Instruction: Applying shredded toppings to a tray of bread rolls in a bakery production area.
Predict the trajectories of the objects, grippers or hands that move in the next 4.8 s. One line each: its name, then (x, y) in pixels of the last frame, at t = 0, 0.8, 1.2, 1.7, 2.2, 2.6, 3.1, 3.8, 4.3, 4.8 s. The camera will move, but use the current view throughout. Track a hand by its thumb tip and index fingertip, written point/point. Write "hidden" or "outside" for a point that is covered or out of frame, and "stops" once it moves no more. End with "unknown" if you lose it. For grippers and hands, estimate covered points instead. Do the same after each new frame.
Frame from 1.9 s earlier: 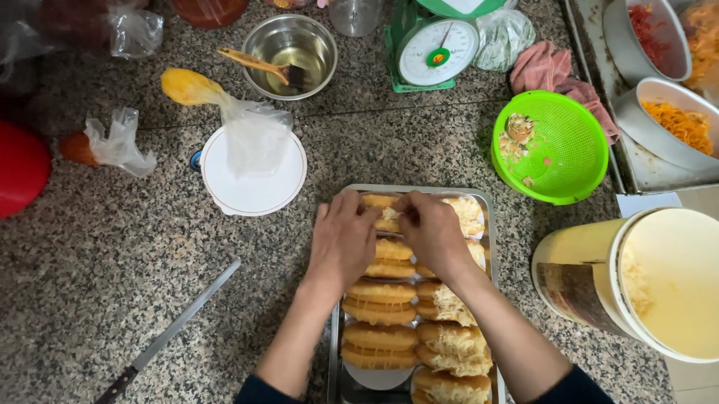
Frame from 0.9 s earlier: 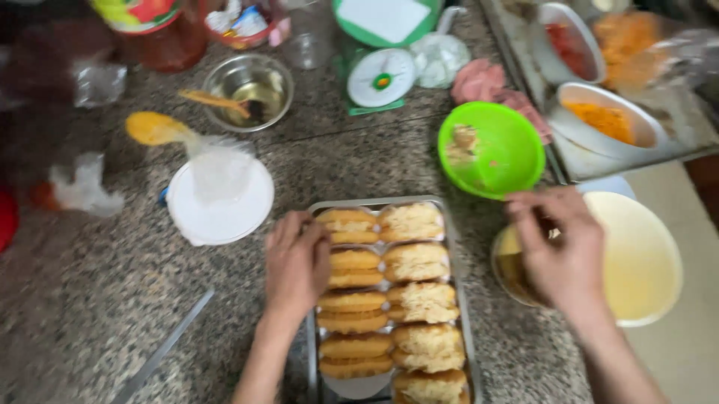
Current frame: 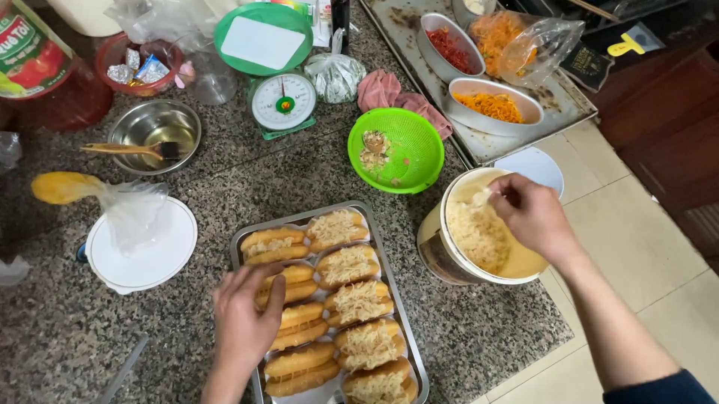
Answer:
pinch of pale shredded topping: (481, 199) (336, 228) (280, 231) (278, 240) (280, 242) (283, 236) (289, 238) (296, 241) (293, 238) (283, 240)
left hand: (282, 283)/(283, 264) (314, 258)/(306, 222) (253, 229)/(257, 221) (242, 241)/(248, 232) (244, 243)/(250, 240) (255, 241)/(255, 243) (264, 235)/(266, 230) (267, 234)/(261, 236) (265, 252)/(272, 241) (251, 273)/(266, 243)
right hand: (494, 197)/(491, 193) (340, 228)/(335, 217) (272, 232)/(269, 218) (274, 240)/(274, 234) (275, 241)/(273, 233) (272, 243)/(274, 239) (279, 244)/(277, 240) (290, 237)/(295, 233) (293, 233)/(300, 229) (360, 199)/(360, 194)

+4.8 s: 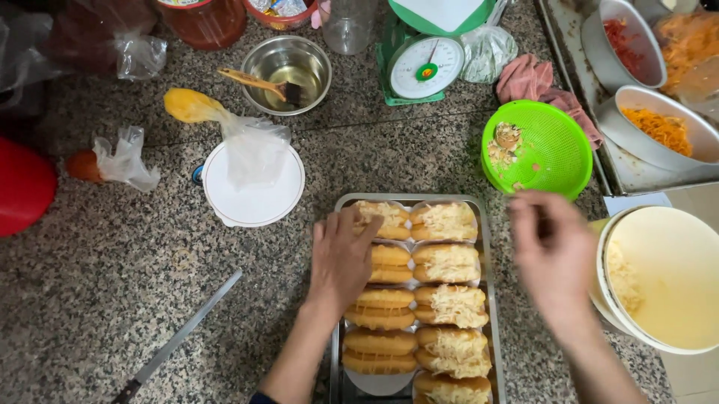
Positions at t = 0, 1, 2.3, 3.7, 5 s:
left hand: (356, 242)/(379, 217) (360, 238)/(380, 207) (310, 232)/(311, 217) (356, 231)/(364, 206) (412, 263)/(417, 238)
right hand: (517, 205)/(513, 198) (595, 279)/(581, 267) (387, 196)/(390, 190) (690, 248)/(682, 246) (602, 268)/(612, 291)

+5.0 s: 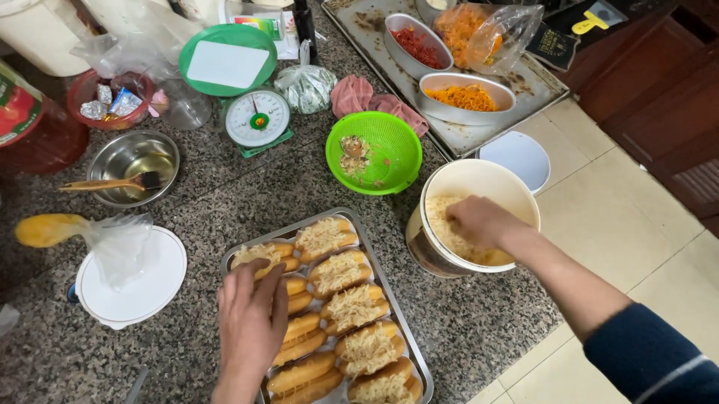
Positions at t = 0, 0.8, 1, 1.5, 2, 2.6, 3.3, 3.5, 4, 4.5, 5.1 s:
pinch of pale shredded topping: hidden hidden (462, 195) (286, 252) (240, 264) (244, 272) (255, 271) (258, 269) (263, 266) (260, 266) (254, 267)
left hand: (284, 287)/(280, 264) (273, 286)/(276, 272) (265, 291)/(270, 275) (278, 271)/(273, 238) (228, 267)/(234, 254) (234, 281)/(243, 276) (252, 267)/(257, 273) (247, 270)/(252, 276) (258, 267)/(258, 271) (248, 278)/(254, 275) (243, 296)/(253, 281)
right hand: (451, 222)/(462, 238) (471, 221)/(472, 233) (466, 197)/(464, 200) (303, 245)/(295, 236) (258, 269)/(257, 253) (267, 273)/(263, 266) (269, 270)/(267, 263) (276, 268)/(272, 261) (280, 267)/(274, 262) (286, 260)/(286, 253) (279, 257)/(283, 251)

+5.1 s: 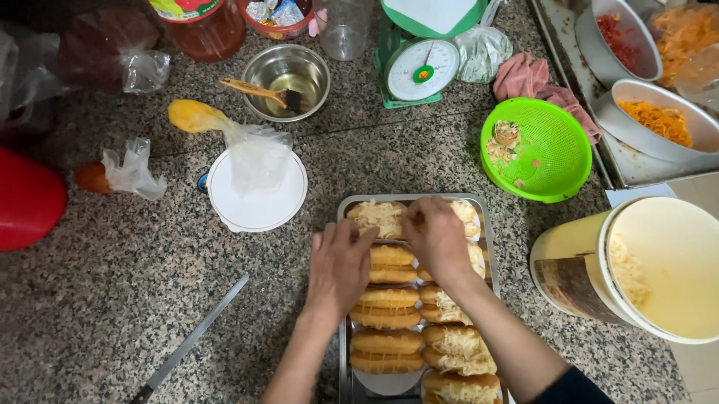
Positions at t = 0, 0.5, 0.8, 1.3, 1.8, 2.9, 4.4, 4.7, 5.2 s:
pinch of pale shredded topping: hidden hidden hidden hidden (645, 238) (377, 234) (385, 264) (386, 265) (398, 268)
left hand: (365, 249)/(376, 238) (373, 235)/(381, 216) (377, 232)/(387, 207) (378, 252)/(387, 224) (387, 272)/(403, 242) (367, 236)/(377, 227) (361, 272)/(373, 272) (363, 273)/(371, 272) (386, 269)/(391, 271)
right hand: (402, 222)/(408, 218) (625, 204)/(621, 205) (646, 246)/(643, 247) (579, 264)/(573, 255) (655, 245)/(658, 261) (372, 237)/(373, 223) (401, 267)/(396, 258) (403, 268)/(400, 263) (410, 262)/(408, 259)

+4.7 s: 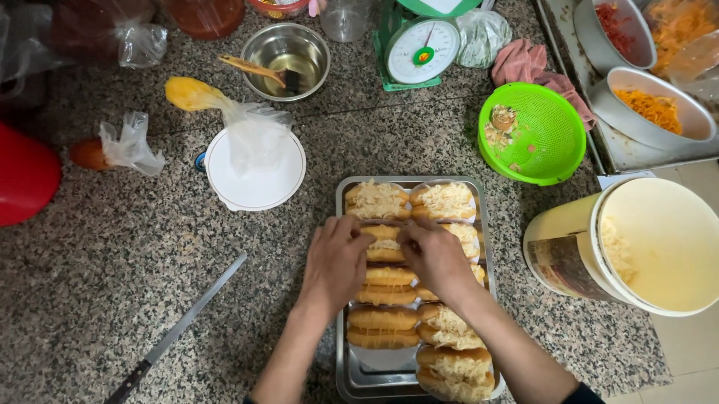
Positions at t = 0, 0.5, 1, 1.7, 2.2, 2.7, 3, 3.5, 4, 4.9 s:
pinch of pale shredded topping: hidden hidden hidden hidden hidden (637, 241) (597, 235) (523, 223) (379, 229) (378, 236)
left hand: (362, 250)/(370, 251) (385, 246)/(391, 249) (372, 252)/(379, 242) (402, 258)/(410, 246) (419, 264)/(434, 248) (419, 265)/(428, 248) (427, 268)/(439, 258) (462, 262)/(464, 230) (367, 220)/(377, 210) (358, 236)/(361, 233)
right hand: (402, 247)/(398, 243) (409, 242)/(406, 239) (454, 231)/(449, 222) (617, 276)/(612, 276) (627, 243)/(614, 250) (652, 236)/(639, 230) (624, 254)/(612, 259) (541, 222)/(523, 211) (385, 227)/(387, 217) (392, 242)/(388, 230)

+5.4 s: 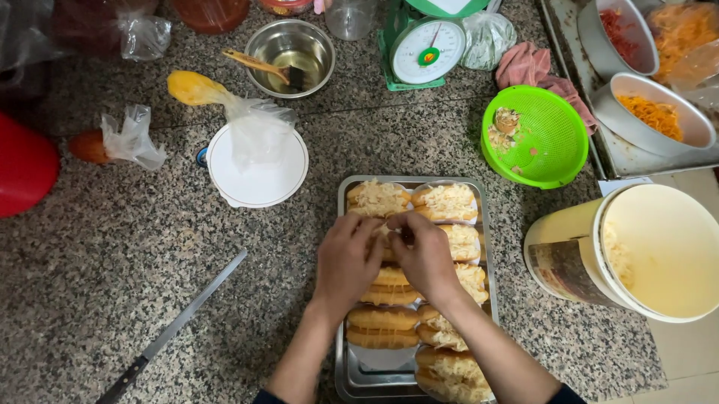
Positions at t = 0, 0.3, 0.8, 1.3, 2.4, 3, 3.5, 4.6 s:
pinch of pale shredded topping: (384, 233) (387, 237) (393, 238) (397, 240) (388, 237) stops
left hand: (380, 235)/(381, 232) (375, 231)/(376, 232) (385, 230)/(385, 232) (395, 228)/(392, 232) (368, 249)/(375, 234) (361, 256)/(372, 245) (362, 258)/(365, 227) (399, 274)/(402, 245)
right hand: (390, 236)/(387, 226) (398, 234)/(395, 224) (401, 236)/(397, 229) (404, 236)/(403, 230) (403, 229)/(412, 225) (488, 217)/(478, 216) (660, 233)/(653, 231) (629, 240)/(615, 241)

